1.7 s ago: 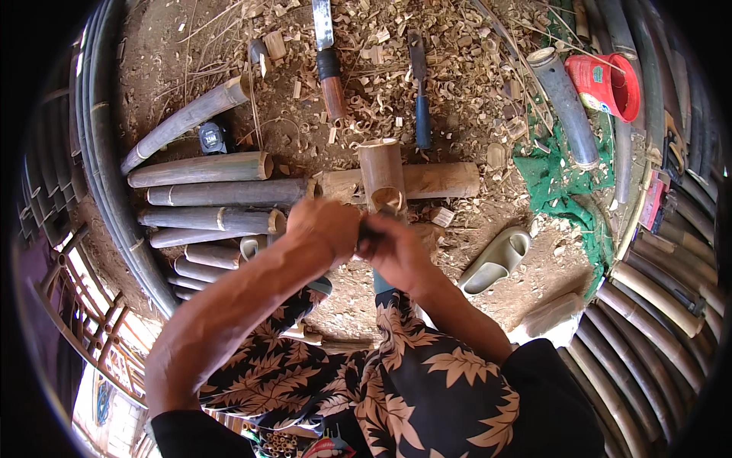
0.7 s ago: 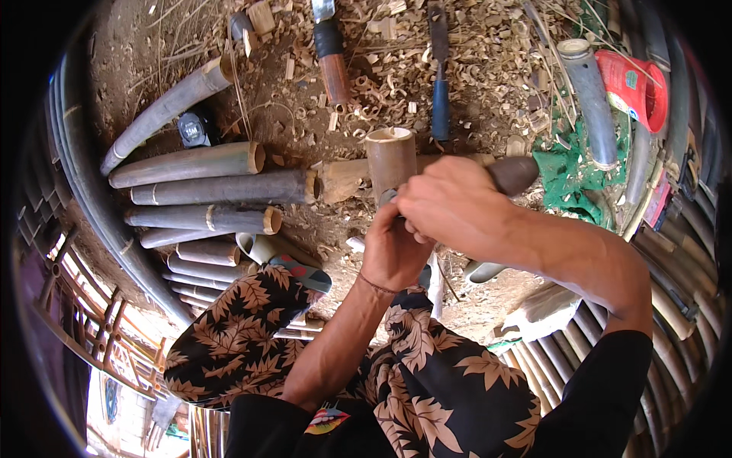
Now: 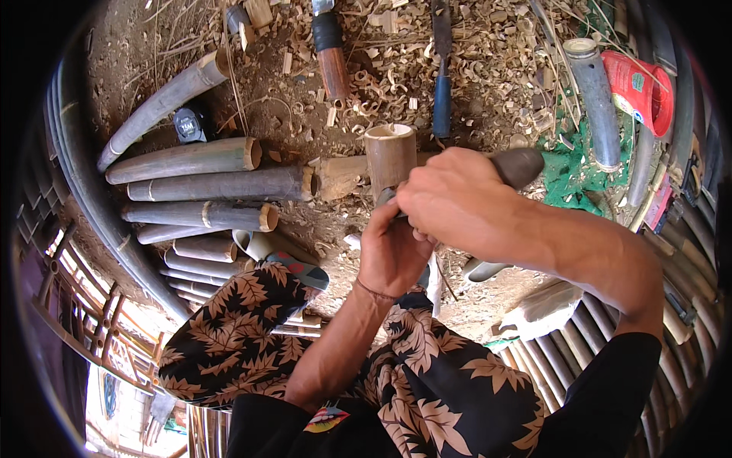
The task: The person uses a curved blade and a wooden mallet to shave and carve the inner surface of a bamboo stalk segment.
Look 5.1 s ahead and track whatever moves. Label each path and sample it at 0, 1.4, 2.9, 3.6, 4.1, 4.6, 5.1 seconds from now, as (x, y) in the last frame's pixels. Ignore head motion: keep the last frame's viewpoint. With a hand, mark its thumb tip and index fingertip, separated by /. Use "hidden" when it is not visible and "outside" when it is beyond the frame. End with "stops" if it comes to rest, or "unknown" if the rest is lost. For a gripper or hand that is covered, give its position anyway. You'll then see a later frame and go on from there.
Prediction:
curved carving knife with dark handle: (467, 183) (474, 238) (472, 241) (453, 240) (397, 251) (457, 206) (444, 235)
left hand: (398, 195)/(421, 186) (433, 218)/(457, 214) (430, 221)/(452, 219) (425, 218)/(444, 229) (392, 233)/(389, 240) (414, 197)/(432, 218) (443, 276)/(439, 245)
right hand: (430, 219)/(434, 212) (465, 248)/(455, 229) (458, 254)/(456, 233) (457, 255)/(454, 233) (386, 263)/(392, 246) (441, 225)/(443, 210) (434, 236)/(443, 226)

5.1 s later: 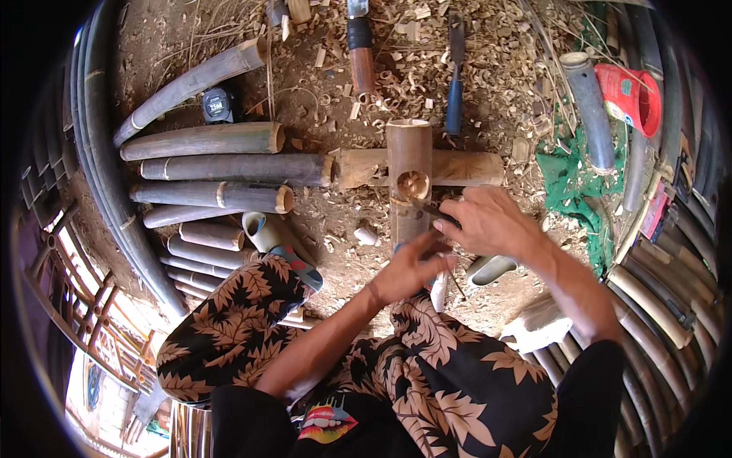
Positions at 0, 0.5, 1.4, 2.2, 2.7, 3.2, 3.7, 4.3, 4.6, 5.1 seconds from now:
curved carving knife with dark handle: (455, 221) (363, 225) (364, 198) (416, 241) (363, 241) (359, 232) (423, 243) (358, 193) (411, 138) (362, 236)
left hand: (455, 257)/(448, 234) (349, 255)/(340, 234) (336, 198)/(336, 189) (416, 279)/(401, 243) (330, 255)/(339, 240) (326, 242)/(336, 227) (426, 279)/(411, 250) (340, 193)/(338, 188) (413, 159)/(405, 158) (346, 250)/(347, 238)
right hand: (446, 221)/(454, 214) (368, 203)/(357, 224) (400, 203)/(380, 195) (412, 220)/(410, 231) (393, 227)/(378, 229) (390, 221)/(374, 219) (420, 218)/(414, 231) (395, 191)/(382, 185) (453, 178)/(439, 162) (390, 226)/(378, 226)

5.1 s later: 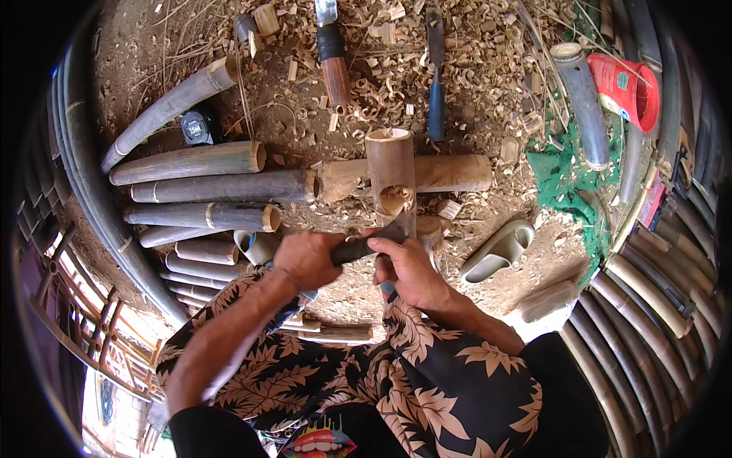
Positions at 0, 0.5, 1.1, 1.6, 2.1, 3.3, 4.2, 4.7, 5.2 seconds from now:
curved carving knife with dark handle: (349, 250) (403, 246) (358, 203) (396, 256) (508, 253) (467, 215) (398, 245) (455, 194) (436, 195)
left hand: (335, 264)/(335, 251) (412, 275)/(392, 242) (328, 198)/(326, 198) (385, 303)/(360, 280) (425, 232)/(418, 185) (431, 208)/(453, 199) (402, 225)/(397, 246) (411, 191)/(428, 206) (414, 215)/(446, 223)
right hand: (375, 241)/(364, 239) (400, 234)/(401, 225) (392, 203)/(376, 194) (405, 247)/(392, 237) (501, 246)/(502, 225) (457, 241)/(456, 220) (393, 256)/(397, 246) (445, 207)/(438, 192) (431, 206)/(439, 195)

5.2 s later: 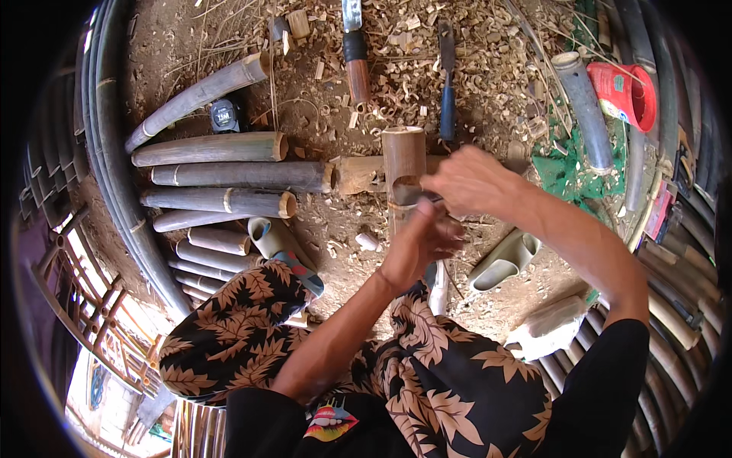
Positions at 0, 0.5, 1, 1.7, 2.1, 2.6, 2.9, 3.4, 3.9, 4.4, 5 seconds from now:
curved carving knife with dark handle: (446, 189) (361, 243) (366, 247) (357, 241) (382, 260) (368, 244) (402, 256) (366, 229) (395, 150) (477, 247) (471, 238)
left hand: (425, 201)/(455, 216) (330, 250)/(330, 237) (348, 266)/(351, 245) (327, 243)/(330, 233) (360, 269)/(364, 259) (340, 261)/(344, 243) (395, 284)/(389, 265) (366, 252)/(358, 237) (401, 149)/(393, 153) (441, 269)/(422, 231) (474, 269)/(462, 247)
right hand: (441, 198)/(449, 189) (391, 230)/(372, 226) (388, 234)/(379, 238) (384, 226)/(369, 226) (398, 248)/(392, 247) (389, 231)/(379, 231) (404, 227)/(404, 240) (357, 226)/(362, 229) (433, 183)/(414, 166) (497, 221)/(476, 219) (482, 253)/(474, 221)

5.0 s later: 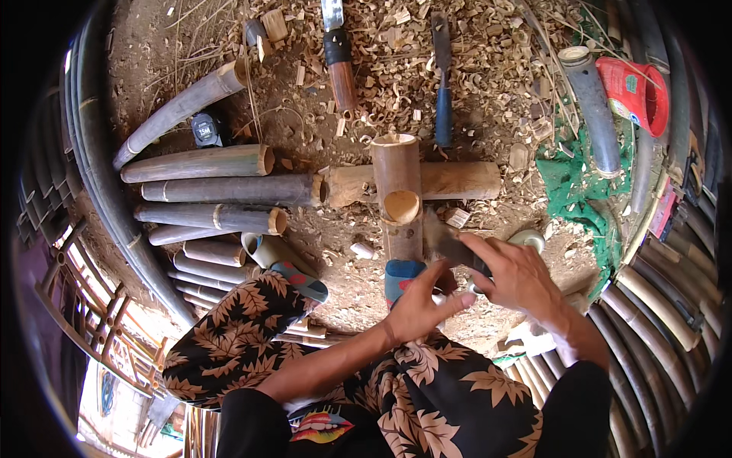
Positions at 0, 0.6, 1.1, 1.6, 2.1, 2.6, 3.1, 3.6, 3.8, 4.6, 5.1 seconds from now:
curved carving knife with dark handle: (469, 255) (447, 254) (407, 256) (469, 249) (471, 246) (419, 259) (395, 255) (452, 214) (457, 200) (355, 265) (377, 271)
left hand: (470, 292)/(460, 262) (429, 233)/(448, 253) (406, 249)/(398, 257) (433, 230)/(456, 225) (437, 222)/(462, 218) (415, 234)/(424, 257) (399, 231)/(390, 244) (424, 203)/(442, 211) (402, 202)/(421, 204) (321, 272)/(320, 265) (366, 293)/(362, 274)
right hand: (480, 271)/(472, 237) (452, 265)/(445, 242) (396, 271)/(399, 247) (467, 253)/(457, 233) (461, 256)/(461, 223) (423, 278)/(421, 247) (387, 275)/(393, 240) (449, 224)/(447, 204) (437, 225)/(441, 214) (386, 250)/(368, 244) (389, 254)/(384, 257)

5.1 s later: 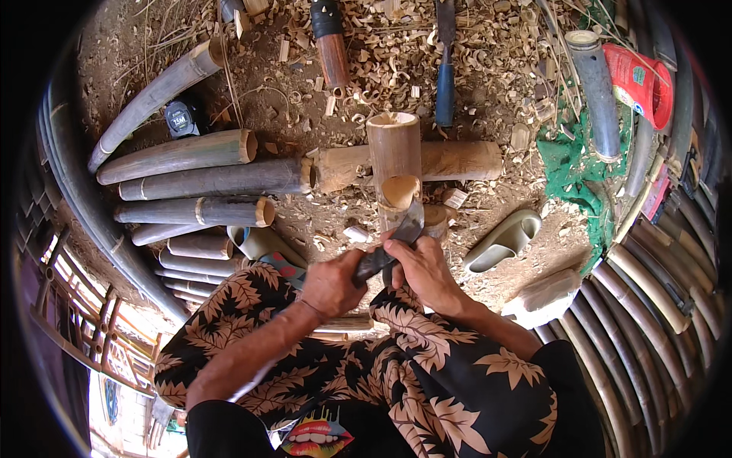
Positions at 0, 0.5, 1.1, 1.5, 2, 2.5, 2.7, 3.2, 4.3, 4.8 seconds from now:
curved carving knife with dark handle: (375, 259) (351, 248) (372, 257) (374, 256) (387, 249) (372, 156) (358, 162) (385, 256) (554, 163) (554, 163)
blue-handled chisel: (445, 60) (445, 60) (445, 60) (445, 60) (445, 60) (445, 60) (445, 60) (445, 60) (379, 20) (369, 161)
wooden mallet: (436, 227) (436, 227) (436, 227) (436, 227) (436, 227) (436, 227) (436, 227) (436, 227) (427, 233) (605, 322)
left hand: (364, 281)/(359, 262) (311, 257)/(317, 246) (336, 258)/(344, 248) (361, 283)/(356, 261) (390, 284)/(379, 263) (379, 164)/(370, 166) (361, 171)/(347, 178) (374, 279)/(365, 267) outside (392, 107)/(381, 135)
right hand: (388, 242)/(382, 244) (374, 234)/(353, 232) (404, 241)/(384, 238) (395, 239)/(386, 244) (381, 242)/(383, 249) (430, 186)/(408, 169) (418, 192)/(390, 175) (388, 252)/(382, 245) (417, 282)/(438, 256) (568, 342)/(577, 282)

